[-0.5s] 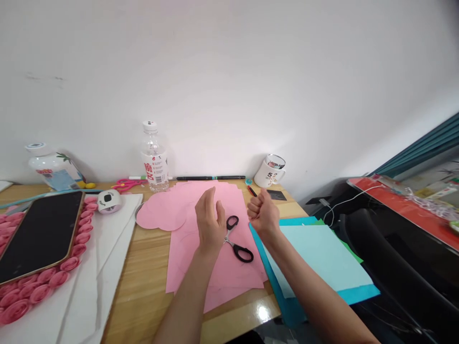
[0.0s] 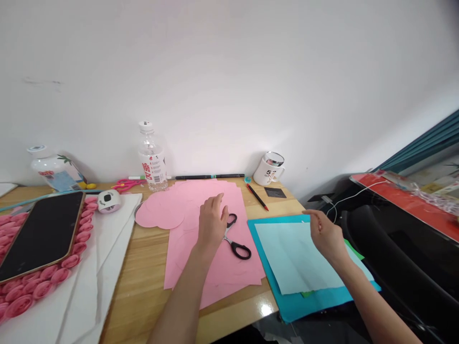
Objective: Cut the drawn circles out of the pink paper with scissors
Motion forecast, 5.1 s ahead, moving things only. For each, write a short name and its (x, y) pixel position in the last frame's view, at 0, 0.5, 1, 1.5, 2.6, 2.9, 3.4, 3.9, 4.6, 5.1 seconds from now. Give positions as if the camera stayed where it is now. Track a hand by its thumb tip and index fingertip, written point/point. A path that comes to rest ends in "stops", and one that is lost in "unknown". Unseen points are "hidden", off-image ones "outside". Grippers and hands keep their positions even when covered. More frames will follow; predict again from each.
pink paper scraps: (277, 229) (302, 233) stops
black-handled scissors: (232, 243) (232, 243) (229, 234) (248, 220) (261, 215) (274, 203) (274, 193) (295, 178) (259, 191) (266, 189)
pink paper sheet with drawn circles: (221, 248) (221, 248) (221, 248) (221, 248) (221, 227) (234, 235) (236, 230) (250, 155) (219, 176) (227, 180)
left hand: (223, 207)/(226, 196) (233, 249)/(230, 239) (231, 294)/(224, 269) (225, 277)/(225, 268) (239, 251)/(246, 251) (267, 282)/(272, 273) (274, 276)/(274, 265) (225, 224)/(220, 214) (225, 205)/(220, 208) unknown
right hand: (308, 218)/(305, 216) (264, 229)/(258, 216) (242, 238)/(222, 222) (257, 223)/(242, 211) (256, 205)/(251, 214) (266, 201)/(267, 204) (262, 203)/(266, 193) (284, 174)/(290, 173) (253, 183)/(257, 184) (261, 181)/(263, 184)

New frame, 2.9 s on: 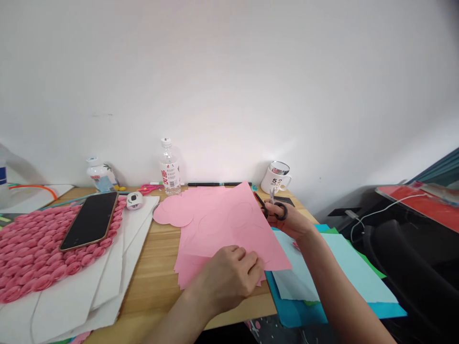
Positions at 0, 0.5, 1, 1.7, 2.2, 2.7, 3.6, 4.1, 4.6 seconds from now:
black-handled scissors: (273, 206) (271, 197) (294, 184) (262, 197) (269, 195) (255, 191) (232, 216) (232, 217) (238, 213)
pink paper sheet with drawn circles: (231, 229) (233, 226) (248, 162) (223, 181) (232, 185) (196, 193) (191, 205) (193, 204) (194, 199)
left hand: (257, 271)/(265, 267) (265, 269)/(268, 261) (225, 221)/(223, 213) (228, 207)/(224, 210) unknown
right hand: (264, 204)/(267, 208) (259, 205)/(265, 197) (282, 180)/(290, 179) (256, 189)/(261, 190) (263, 187)/(266, 190) (254, 191)/(251, 190) (223, 218)/(220, 216) (221, 218)/(223, 219) (228, 216)/(232, 214)

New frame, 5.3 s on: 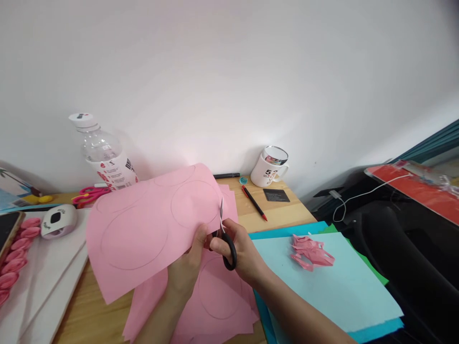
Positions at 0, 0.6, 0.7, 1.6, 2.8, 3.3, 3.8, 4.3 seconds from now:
left hand: (205, 224)/(203, 226) (206, 225)/(198, 218) (206, 224)/(199, 220) (210, 227)/(201, 219) (211, 225)/(215, 239) (210, 227)/(214, 247) (205, 225)/(198, 223) (208, 225)/(199, 217)
right hand: (205, 246)/(215, 238) (204, 242)/(216, 239) (204, 241)/(216, 239) (206, 241)/(222, 229) (206, 240)/(224, 236) (206, 240)/(220, 236) (203, 248)/(218, 232) (205, 251)/(216, 227)

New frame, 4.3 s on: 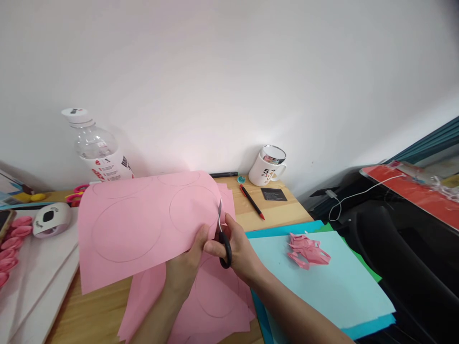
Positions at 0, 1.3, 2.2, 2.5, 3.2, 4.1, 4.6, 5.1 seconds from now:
pink paper sheet with drawn circles: (148, 225) (148, 220) (139, 220) (139, 220) (139, 219) (139, 214) (136, 213) (140, 211)
left hand: (205, 224)/(196, 216) (203, 225)/(198, 225) (206, 224)/(201, 223) (206, 223)/(202, 224) (206, 224)/(203, 224) (203, 225)/(202, 228) (201, 226)/(199, 227) (206, 227)/(205, 231)

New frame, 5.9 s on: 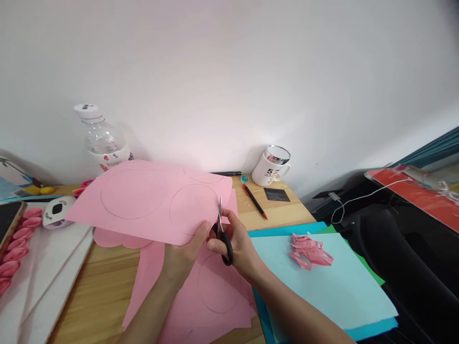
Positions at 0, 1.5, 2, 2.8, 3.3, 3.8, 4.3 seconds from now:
black-handled scissors: (222, 232) (220, 232) (222, 232) (222, 231) (222, 230) (219, 234) (214, 239)
pink paper sheet with drawn circles: (153, 203) (160, 192) (162, 190) (162, 190) (160, 191) (157, 196) (156, 196)
left hand: (209, 221)/(210, 224) (205, 218)/(203, 223) (207, 220)/(203, 219) (207, 219)/(203, 219) (206, 219)/(203, 227) (205, 221)/(202, 227) (202, 218)/(197, 216)
right hand: (202, 247)/(215, 219) (202, 246)/(214, 219) (204, 244)/(215, 214) (204, 241)/(215, 215) (205, 238)/(215, 215) (200, 241)/(211, 219) (195, 249)/(207, 224)

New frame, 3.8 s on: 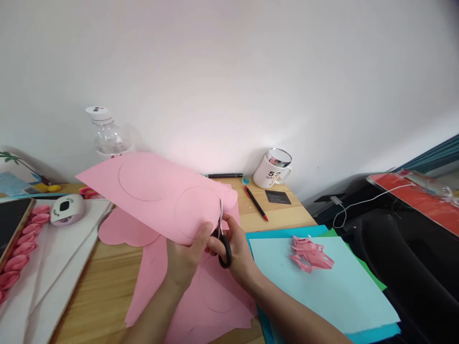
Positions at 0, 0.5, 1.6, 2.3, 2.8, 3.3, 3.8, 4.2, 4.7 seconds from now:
pink paper sheet with drawn circles: (162, 195) (161, 195) (167, 195) (166, 193) (165, 191) (169, 189) (180, 192) (188, 190) (188, 190)
left hand: (208, 220)/(204, 227) (205, 217)/(200, 216) (211, 221)/(207, 226) (207, 218)/(200, 214) (205, 218)/(198, 213) (204, 221)/(197, 221) (202, 214)/(189, 203) (206, 214)/(193, 204) (205, 214)/(192, 205)
right hand: (202, 240)/(213, 220) (197, 248)/(209, 224) (205, 250)/(212, 218) (204, 250)/(213, 217) (203, 250)/(214, 218) (203, 246)/(211, 211) (197, 249)/(217, 229) (202, 246)/(217, 242) (201, 247)/(222, 248)

